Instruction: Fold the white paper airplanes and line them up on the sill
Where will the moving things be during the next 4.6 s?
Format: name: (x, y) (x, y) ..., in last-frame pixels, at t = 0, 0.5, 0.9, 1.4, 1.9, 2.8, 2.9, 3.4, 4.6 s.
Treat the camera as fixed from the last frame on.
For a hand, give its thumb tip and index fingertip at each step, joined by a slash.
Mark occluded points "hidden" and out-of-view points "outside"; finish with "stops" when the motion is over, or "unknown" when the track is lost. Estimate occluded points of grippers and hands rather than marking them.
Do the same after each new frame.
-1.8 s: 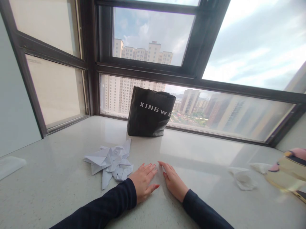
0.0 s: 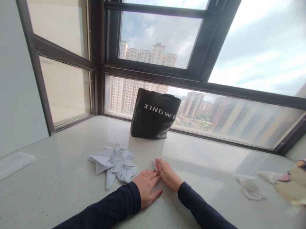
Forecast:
left hand: (161, 193)/(162, 178) (154, 179)/(153, 168) (157, 188)/(160, 176) unknown
right hand: (157, 167)/(153, 161) (162, 175)/(157, 166) (162, 175)/(157, 166) (162, 175)/(157, 164) (162, 175)/(156, 167) stops

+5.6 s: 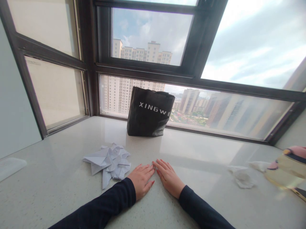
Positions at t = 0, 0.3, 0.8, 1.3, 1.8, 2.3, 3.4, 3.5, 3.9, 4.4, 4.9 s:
pile of folded white papers: (109, 162) (109, 162) (109, 162) (109, 162) (109, 162) (109, 162) (109, 162) (109, 162) (121, 167) (143, 180) (142, 181)

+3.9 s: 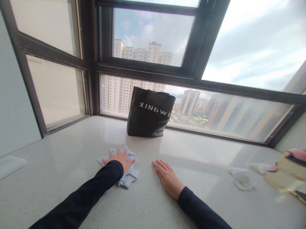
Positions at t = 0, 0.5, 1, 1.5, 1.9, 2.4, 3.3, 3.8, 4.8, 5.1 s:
pile of folded white papers: (120, 167) (143, 180) (142, 182) (142, 185) (142, 185) (142, 185) (142, 185) (139, 191) (124, 176) (118, 175)
white triangular paper airplane: hidden hidden (144, 165) (145, 162) (154, 164) (138, 142) (156, 158) (163, 156) (163, 153) (166, 153)
left hand: (134, 160)/(126, 154) (142, 165)/(146, 151) (138, 163)/(140, 153) (140, 156)/(143, 150) (147, 163)/(148, 151) (131, 145)/(127, 144) (150, 164)/(149, 164) (148, 173)/(151, 165) (149, 186)/(151, 176) (144, 177)/(144, 168)
right hand: (158, 172)/(153, 164) (157, 169)/(155, 159) (157, 167)/(153, 162) (150, 172)/(151, 164) (165, 162)/(163, 160) (154, 167)/(155, 158) (159, 161)/(157, 162) (167, 158)/(168, 160) (167, 156)/(166, 154) (171, 156)/(170, 154)

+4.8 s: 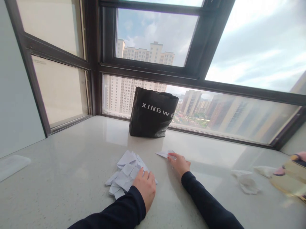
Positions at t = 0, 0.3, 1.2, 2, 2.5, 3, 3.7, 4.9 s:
pile of folded white papers: (128, 177) (121, 176) (123, 179) stops
white triangular paper airplane: (126, 158) (126, 158) (126, 158) (113, 161) (171, 140) (170, 153) stops
long narrow folded white paper: hidden hidden (141, 166) (141, 166) (141, 166) (141, 166) (141, 166) (172, 171)
left hand: (152, 187)/(153, 177) (147, 178)/(147, 169) (175, 223)/(177, 201) unknown
right hand: (170, 157)/(169, 156) (174, 157)/(173, 156) (172, 159)/(167, 156) (116, 156)/(123, 158) (173, 136)/(173, 135) (175, 152)/(175, 147) (174, 148)/(173, 144) (184, 172)/(181, 167)

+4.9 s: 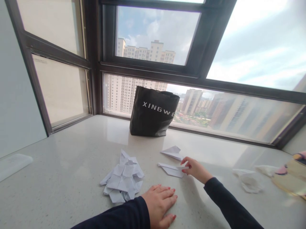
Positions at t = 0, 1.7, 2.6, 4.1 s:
long narrow folded white paper: (125, 157) (133, 154) (181, 188) (170, 167)
right hand: (184, 171)/(182, 166) (130, 143)/(129, 146) (185, 192)/(178, 177) (178, 166)/(174, 164)

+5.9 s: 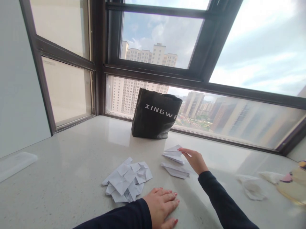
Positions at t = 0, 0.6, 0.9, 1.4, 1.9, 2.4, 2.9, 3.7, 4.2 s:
long narrow folded white paper: (116, 172) (116, 172) (116, 172) (116, 172) (115, 163) (168, 154) (175, 170) stops
square folded white paper: (121, 181) (121, 181) (121, 181) (121, 181) (121, 181) (121, 181) (121, 181) (121, 181) (127, 166)
right hand: (183, 152)/(178, 152) (182, 162)/(176, 160) (179, 158)/(176, 160) (144, 159)/(141, 155) (127, 162)/(129, 158) (176, 154)/(174, 153) (184, 169)/(182, 169) (166, 160)/(166, 161) (133, 166)/(139, 166)

